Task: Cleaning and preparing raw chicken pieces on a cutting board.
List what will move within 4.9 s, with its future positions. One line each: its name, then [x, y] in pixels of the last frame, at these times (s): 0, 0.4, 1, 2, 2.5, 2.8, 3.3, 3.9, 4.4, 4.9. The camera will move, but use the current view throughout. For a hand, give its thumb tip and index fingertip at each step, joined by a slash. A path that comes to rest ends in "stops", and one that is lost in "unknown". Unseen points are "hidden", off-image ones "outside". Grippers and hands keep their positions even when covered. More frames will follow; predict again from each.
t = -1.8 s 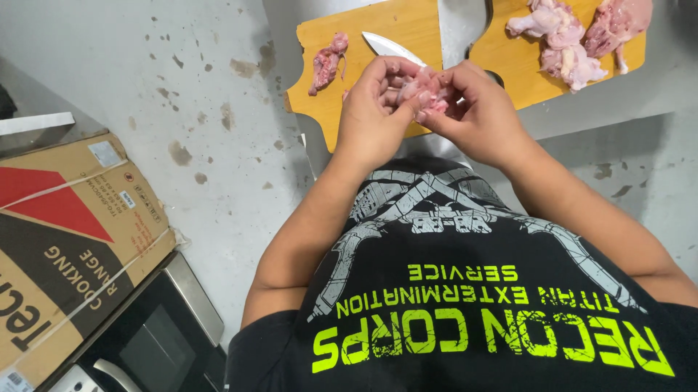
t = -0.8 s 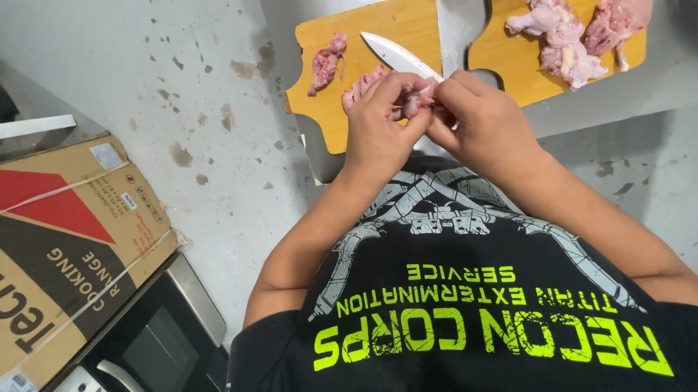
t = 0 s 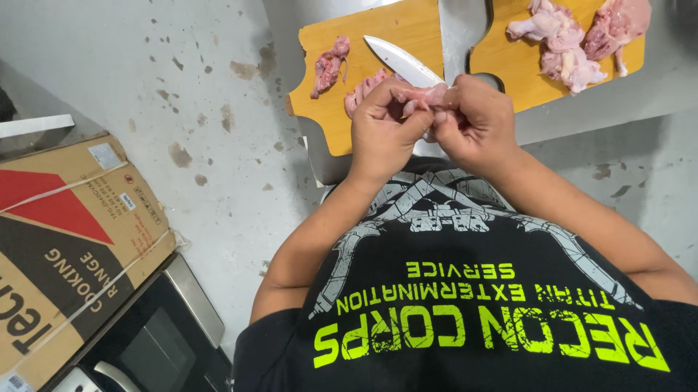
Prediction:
raw chicken leg meat: [425, 102] [423, 122] [422, 107] [425, 108] [425, 108] [424, 106] [428, 114] [422, 120] [425, 122] [432, 121]
left hand: [431, 111]/[425, 101] [424, 107]/[421, 101] [424, 106]/[420, 88] [424, 106]/[423, 90] [422, 105]/[421, 93] [421, 100]/[420, 92] [417, 94]/[418, 80] [429, 135]/[431, 101] [439, 138]/[431, 107] [440, 138]/[443, 107]
right hand: [436, 112]/[442, 108] [442, 140]/[448, 142] [431, 134]/[446, 111] [431, 129]/[447, 128] [432, 128]/[445, 132] [430, 121]/[447, 129] [438, 102]/[444, 121] [441, 118]/[441, 132] [444, 137]/[440, 123] [448, 135]/[451, 134]

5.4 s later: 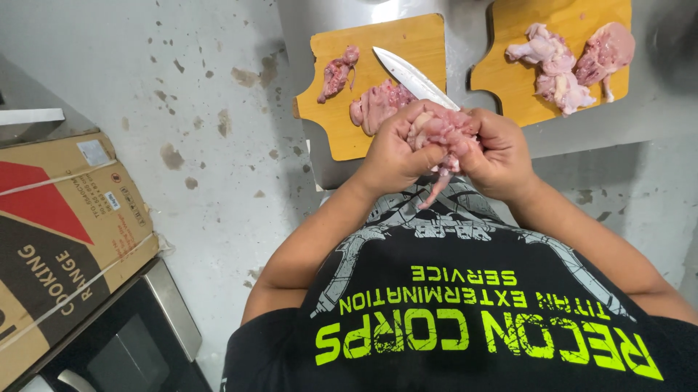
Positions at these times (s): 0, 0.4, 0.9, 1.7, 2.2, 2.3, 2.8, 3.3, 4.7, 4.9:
raw chicken leg meat: [443, 135] [435, 132] [428, 122] [423, 119] [435, 112] [429, 117] [427, 135] [429, 137] [429, 121] [429, 122]
left hand: [446, 151]/[452, 119] [435, 137]/[439, 109] [439, 130]/[429, 111] [440, 128]/[419, 109] [452, 124]/[431, 99] [448, 126]/[428, 104] [445, 152]/[427, 129] [443, 150]/[420, 130] [443, 141]/[428, 112] [446, 145]/[431, 113]
right hand: [459, 147]/[464, 147] [463, 164]/[457, 136] [461, 138]/[464, 131] [443, 161]/[456, 79] [440, 133]/[446, 111] [436, 137]/[449, 114] [445, 168]/[458, 154] [448, 162]/[456, 147] [457, 144]/[448, 100] [458, 142]/[456, 113]

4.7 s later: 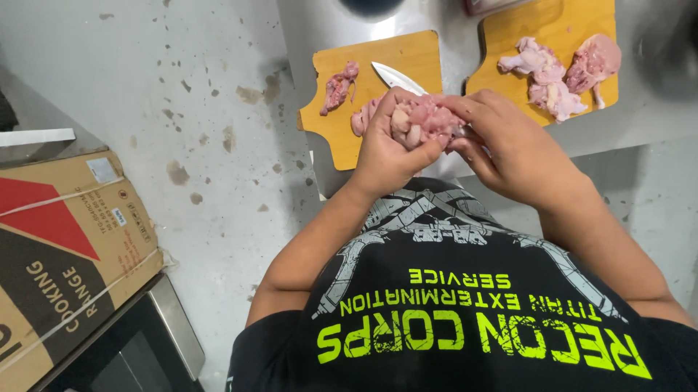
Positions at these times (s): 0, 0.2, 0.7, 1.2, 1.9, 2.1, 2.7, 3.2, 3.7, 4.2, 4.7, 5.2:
kitchen knife with blue handle: [412, 87] [412, 87] [412, 87] [412, 87] [412, 87] [412, 87] [412, 87] [412, 87] [412, 87] [412, 87] [412, 87] [427, 38]
raw chicken leg meat: [425, 122] [426, 124] [425, 124] [419, 119] [415, 128] [416, 130] [407, 137] [400, 140] [398, 124] [401, 112] [402, 89] [385, 60]
left hand: [440, 142]/[424, 114] [443, 145]/[427, 114] [438, 145]/[426, 113] [438, 139]/[427, 109] [435, 136]/[427, 116] [439, 139]/[429, 123] [431, 152]/[421, 131] [424, 156]/[416, 136] [409, 141]/[408, 110] [394, 98]/[407, 84] [401, 78]/[395, 63] [409, 81]/[398, 63]
right hand: [454, 144]/[444, 101] [455, 142]/[452, 114] [464, 152]/[458, 121] [449, 142]/[452, 116] [439, 158]/[452, 114] [438, 156]/[453, 122] [434, 155]/[433, 133] [447, 165]/[446, 155] [445, 146]/[450, 113] [431, 124]/[439, 101] [419, 100]/[416, 72] [435, 123]/[448, 94]

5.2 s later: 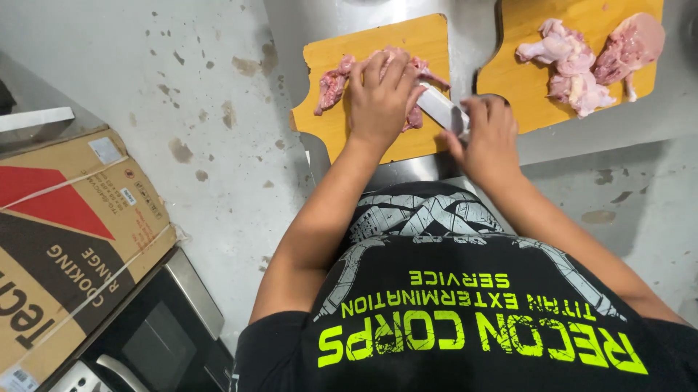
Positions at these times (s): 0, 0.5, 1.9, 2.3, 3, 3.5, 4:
kitchen knife with blue handle: [447, 113] [479, 160] [475, 137] [478, 141] [474, 113] [477, 124] [481, 127]
raw chicken leg meat: [395, 63] [399, 66] [392, 63] [386, 66] [388, 64] [383, 76] [378, 89]
chicken leg bone: [430, 74] [430, 74] [430, 74] [430, 74] [438, 61] [438, 78] [429, 82]
left hand: [421, 87]/[409, 68] [414, 79]/[410, 71] [408, 76]/[406, 68] [406, 79]/[402, 71] [406, 77]/[403, 73] [431, 74]/[431, 66] [416, 68]/[413, 63]
right hand: [447, 131]/[463, 102] [523, 202]/[513, 172] [501, 166]/[481, 128] [505, 164]/[481, 128] [500, 151]/[484, 114] [501, 156]/[482, 120] [499, 158]/[479, 121]

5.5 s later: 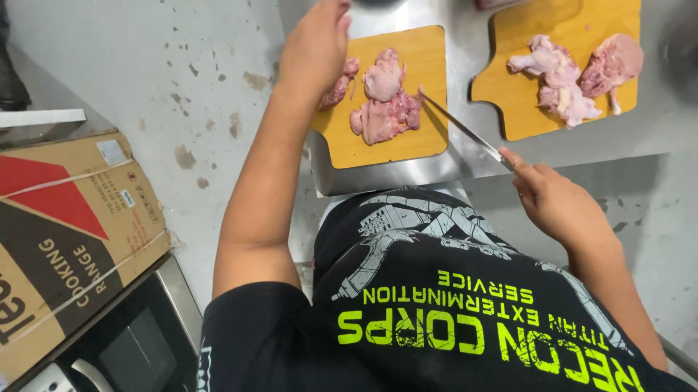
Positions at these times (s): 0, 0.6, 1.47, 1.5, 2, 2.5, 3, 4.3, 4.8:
kitchen knife with blue handle: [471, 134] [464, 104] [458, 108] [458, 109] [449, 90] [449, 90] [460, 101] [504, 107] [445, 101]
raw chicken leg meat: [384, 76] [384, 76] [395, 82] [397, 89] [425, 122] [431, 125] [400, 91] [421, 64] [424, 59]
chicken leg bone: hidden [344, 71] [329, 93] stops
left hand: [352, 18]/[352, 11] [352, 83]/[340, 60] [384, 82]/[391, 64] [384, 84]/[393, 67] [424, 127]/[436, 102] [418, 104]/[422, 100] [400, 79]/[400, 71] [407, 69]/[388, 61] [405, 68]/[394, 65]
right hand: [516, 189]/[500, 153] [482, 172]/[480, 130] [461, 154]/[465, 123] [458, 151]/[464, 120] [448, 108]/[449, 105] [432, 136]/[431, 121] [455, 114]/[466, 86] [512, 168]/[531, 124] [464, 154]/[463, 110]

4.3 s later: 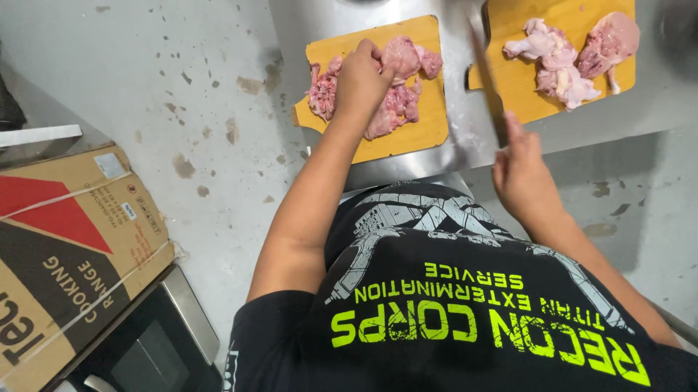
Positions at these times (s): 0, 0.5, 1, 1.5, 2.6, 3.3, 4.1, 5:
kitchen knife with blue handle: [493, 98] [435, 96] [436, 103] [438, 102] [427, 82] [415, 67] [426, 88] [390, 68]
left hand: [395, 65]/[376, 58] [394, 65]/[383, 62] [385, 54]/[373, 60] [390, 80]/[394, 60] [402, 78]/[404, 70] [403, 89]/[406, 75] [399, 105]/[400, 79] [402, 106]/[391, 80]
right hand: [505, 158]/[521, 113] [456, 147]/[453, 103] [457, 152]/[456, 107] [458, 153]/[459, 107] [453, 133]/[445, 86] [443, 114]/[432, 66] [456, 135]/[444, 88] [431, 116]/[411, 76]

